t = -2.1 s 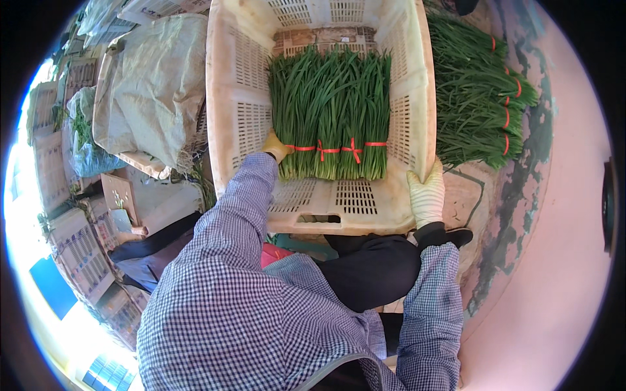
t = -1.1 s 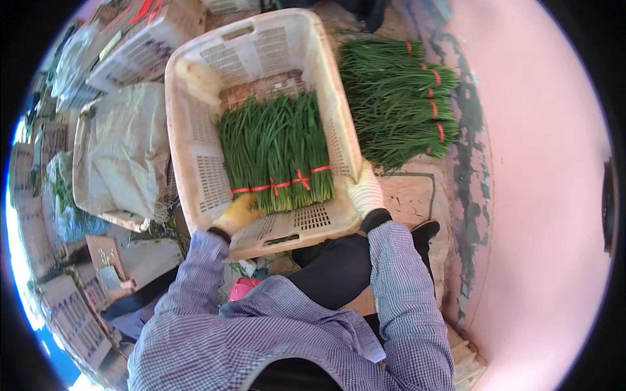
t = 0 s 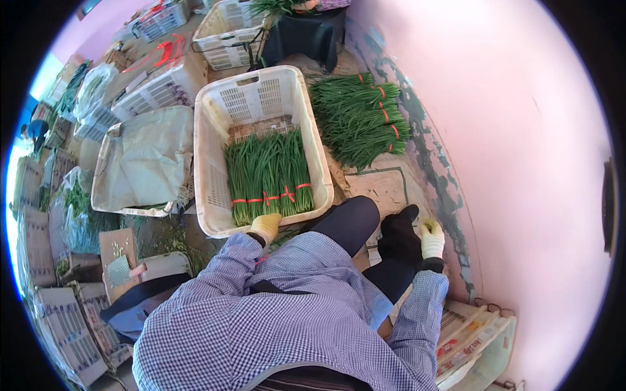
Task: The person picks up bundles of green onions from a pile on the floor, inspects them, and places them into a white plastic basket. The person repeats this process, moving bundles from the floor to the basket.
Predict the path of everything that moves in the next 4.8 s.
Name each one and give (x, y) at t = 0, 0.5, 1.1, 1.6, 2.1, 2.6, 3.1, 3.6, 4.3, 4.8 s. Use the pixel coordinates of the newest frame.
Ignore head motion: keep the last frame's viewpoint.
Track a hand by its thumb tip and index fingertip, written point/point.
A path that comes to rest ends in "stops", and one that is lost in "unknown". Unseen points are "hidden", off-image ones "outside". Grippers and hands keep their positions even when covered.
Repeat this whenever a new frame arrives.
red-tied green onion bundle: (375, 142) (375, 142) (375, 142) (374, 141) (385, 147) (419, 167) (411, 183) (422, 168) (418, 180) (423, 185)
left hand: (277, 223)/(278, 222) (299, 186)/(297, 185) (373, 150)/(370, 142) (373, 150)/(369, 136) (378, 153)/(378, 143) (378, 164)/(389, 133) (397, 156)/(416, 174) (412, 172)/(422, 170) (414, 167)/(422, 169) (418, 178)/(422, 175)
right hand: (422, 227)/(426, 220) (392, 209)/(395, 202) (381, 213)/(384, 210) (377, 213)/(380, 208) (400, 191)/(406, 188) (440, 178)/(440, 171) (417, 188)/(426, 166) (423, 197)/(436, 186) (410, 208)/(437, 189) (420, 197)/(438, 187)

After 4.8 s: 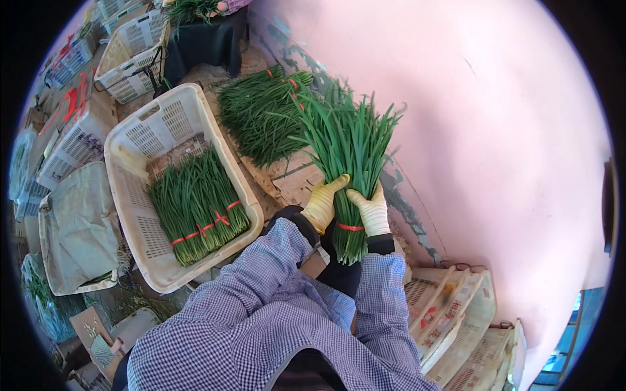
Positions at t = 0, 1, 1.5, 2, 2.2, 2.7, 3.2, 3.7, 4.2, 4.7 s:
left hand: (344, 177)/(348, 171) (351, 186)/(350, 178) (357, 189)/(355, 181) (349, 192)/(348, 185) stops
right hand: (352, 194)/(370, 176) (370, 194)/(383, 179) (359, 140)/(368, 129) (371, 150)/(372, 142) (377, 155)/(373, 150) (362, 155)/(365, 138) (359, 148)/(358, 151) (359, 163)/(363, 158) (346, 148)/(350, 144) (343, 154)/(346, 137)

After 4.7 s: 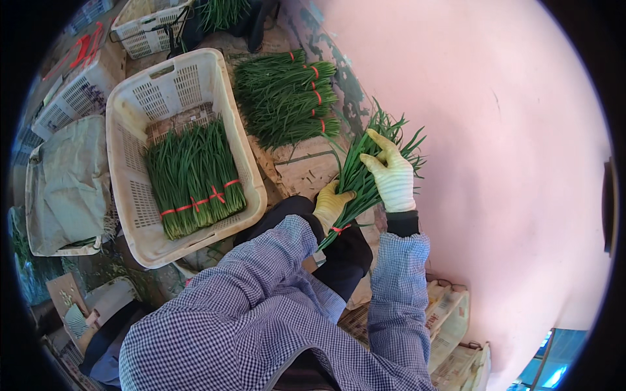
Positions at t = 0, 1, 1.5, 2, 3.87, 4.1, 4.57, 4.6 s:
red-tied green onion bundle: (364, 182) (363, 182) (355, 183) (381, 191) (362, 172) (364, 174) (370, 178) (370, 178)
left hand: (354, 193)/(354, 183) (355, 191)/(354, 183) (348, 181)/(347, 175) (344, 177)/(342, 174) (362, 195)/(355, 177) (361, 198)/(354, 177) (364, 204)/(358, 183) (363, 203)/(358, 183)
right hand: (366, 157)/(372, 140) (374, 158)/(375, 154) (357, 204)/(383, 188) (376, 212)/(385, 200) (358, 179)/(362, 181) (365, 185)/(364, 190) (386, 157)/(392, 146) (385, 157)/(391, 147)

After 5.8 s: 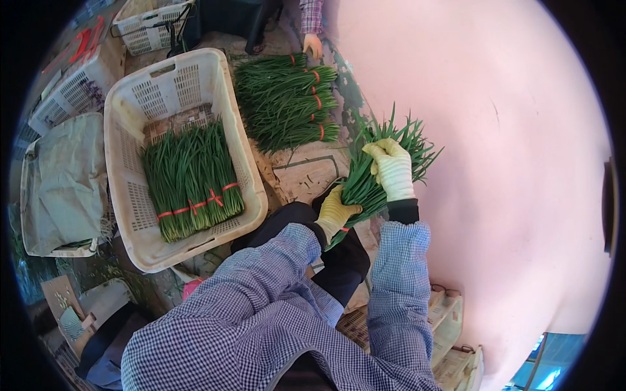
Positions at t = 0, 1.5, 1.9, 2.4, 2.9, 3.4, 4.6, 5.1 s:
white plastic basket: (184, 159) (184, 159) (184, 159) (184, 159) (181, 150) stops
red-tied green onion bundle: (370, 181) (344, 167) (273, 154) (197, 165) (176, 161) (200, 137) (221, 135) (221, 135)
left hand: (361, 209)/(353, 189) (340, 186)/(359, 140) (261, 167)/(263, 140) (190, 185)/(183, 167) (177, 161)/(170, 158) (202, 138)/(192, 140) (301, 119)/(298, 97) (287, 116)/(283, 108)
right hand: (370, 150)/(370, 151) (363, 171)/(360, 151) (301, 158)/(297, 129) (283, 171)/(288, 153) (244, 185)/(259, 165) (243, 191)/(257, 178) (273, 181)/(277, 170) (311, 199)/(315, 192)

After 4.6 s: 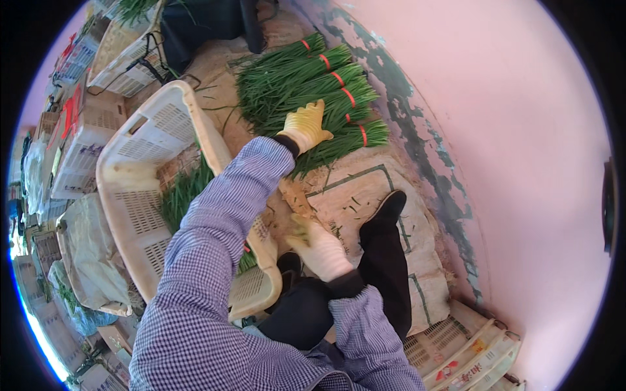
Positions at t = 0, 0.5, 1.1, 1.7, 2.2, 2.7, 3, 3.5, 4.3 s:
red-tied green onion bundle: (323, 110) (325, 110) (363, 202) (436, 237) (419, 270) (422, 259) (423, 255) (422, 238) (431, 251)
left hand: (330, 133)/(319, 100) (318, 123)/(311, 112) (330, 224)/(342, 202) (367, 243)/(370, 239) (404, 280)/(418, 268) (407, 313)/(425, 262) (409, 312)/(425, 261) (410, 275)/(407, 236) (408, 294)/(415, 249)
right hand: (292, 241)/(300, 220) (351, 247)/(358, 234) (404, 205)/(389, 188) (434, 246)/(451, 218) (436, 295)/(458, 280) (419, 278)/(442, 264) (426, 268)/(439, 259) (408, 288)/(413, 280) (469, 225)/(480, 214)

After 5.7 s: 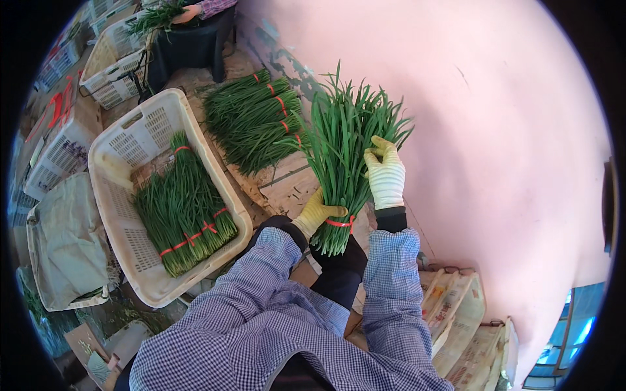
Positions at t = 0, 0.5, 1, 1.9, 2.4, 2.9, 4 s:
right hand: (367, 154)/(376, 140) (366, 151)/(369, 132) (371, 151)/(373, 144) (388, 147)/(384, 147) (385, 202)/(380, 198) (384, 153)/(389, 138) (355, 183)/(372, 164)

